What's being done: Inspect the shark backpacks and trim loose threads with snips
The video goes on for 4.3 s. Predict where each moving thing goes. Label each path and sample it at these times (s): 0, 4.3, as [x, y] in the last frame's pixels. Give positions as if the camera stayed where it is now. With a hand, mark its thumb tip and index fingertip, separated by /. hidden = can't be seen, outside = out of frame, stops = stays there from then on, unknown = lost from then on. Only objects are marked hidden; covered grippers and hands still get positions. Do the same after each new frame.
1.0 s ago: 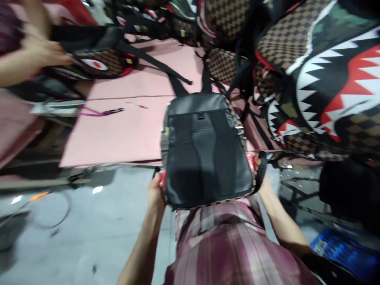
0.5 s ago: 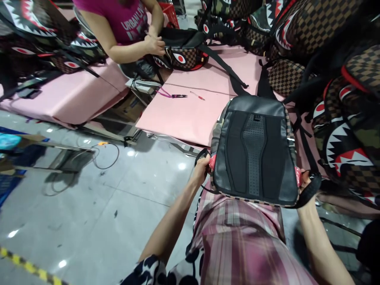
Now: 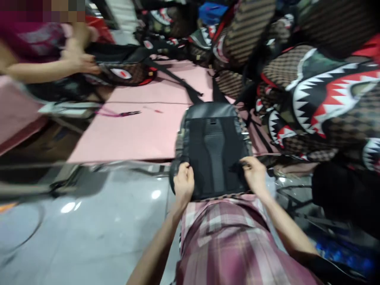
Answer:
checkered shark backpack: [214, 150] [222, 156]
left hand: [194, 168]/[192, 174] [206, 171]/[204, 170]
right hand: [249, 169]/[241, 163] [275, 169]/[276, 177]

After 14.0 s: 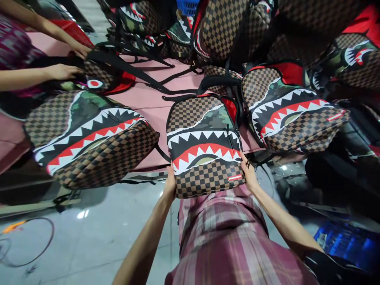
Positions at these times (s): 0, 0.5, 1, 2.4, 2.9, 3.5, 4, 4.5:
checkered shark backpack: [205, 146] [206, 145] [226, 135] [191, 130] [210, 151] [212, 154] [210, 153] [209, 156]
small dark thread snips: [248, 164] [252, 164] hidden hidden [268, 161] [254, 155] [243, 155] [247, 180]
left hand: [169, 166]/[180, 165] [165, 168]/[177, 164] [183, 130]/[195, 131] unknown
right hand: [240, 161]/[237, 152] [245, 162]/[242, 154] [265, 148]/[252, 154] [250, 131]/[237, 120] [259, 158]/[250, 154] [247, 153]/[245, 146] [239, 153]/[236, 157] [247, 175]/[237, 174]

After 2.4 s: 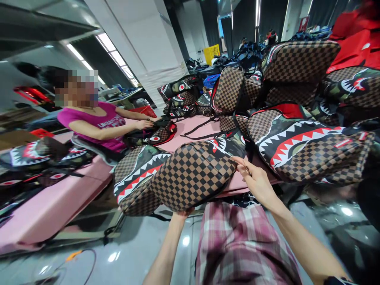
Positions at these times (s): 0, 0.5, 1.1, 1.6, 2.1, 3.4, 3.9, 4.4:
checkered shark backpack: [199, 168] [221, 184] [223, 186] [223, 185] [222, 189] hidden hidden [219, 186]
small dark thread snips: hidden [278, 192] [264, 186] [252, 186] [260, 214] hidden hidden hidden
right hand: [238, 166]/[232, 158] [266, 189]/[260, 186] [257, 185]/[255, 178] [248, 185]/[247, 189] [260, 209]/[248, 207] unknown

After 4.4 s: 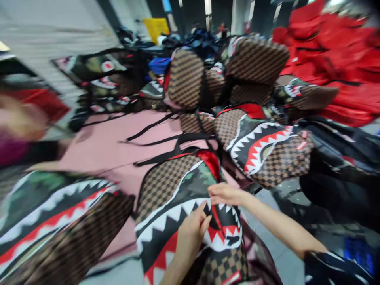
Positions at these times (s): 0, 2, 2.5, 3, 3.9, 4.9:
checkered shark backpack: [187, 222] [198, 226] [202, 222] [193, 216] [178, 223] [193, 218]
left hand: [197, 217]/[200, 204] [139, 247]/[153, 224] [155, 226]/[157, 220] unknown
right hand: [213, 188]/[211, 186] [219, 176]/[222, 176] [219, 175]/[224, 174] [205, 164]/[206, 158] [235, 246]/[234, 252] [197, 190]/[200, 189]

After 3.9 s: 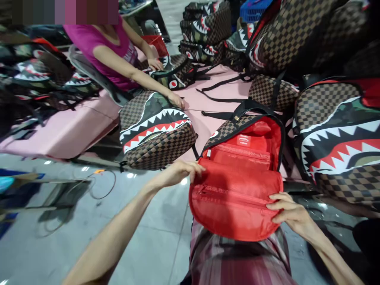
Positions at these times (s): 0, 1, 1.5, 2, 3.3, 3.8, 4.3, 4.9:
checkered shark backpack: [237, 170] [239, 176] [241, 177] [240, 179] [240, 184] [294, 207] [281, 204] [294, 202]
left hand: [203, 168]/[197, 180] [213, 161]/[212, 161] [220, 167]/[224, 166] [223, 168]/[225, 167] [203, 156]/[208, 159] [231, 170]/[233, 179] [271, 182]/[265, 179] [230, 111]/[231, 115]
right hand: [279, 222]/[274, 224] [251, 158]/[252, 158] [249, 159]/[250, 158] unknown

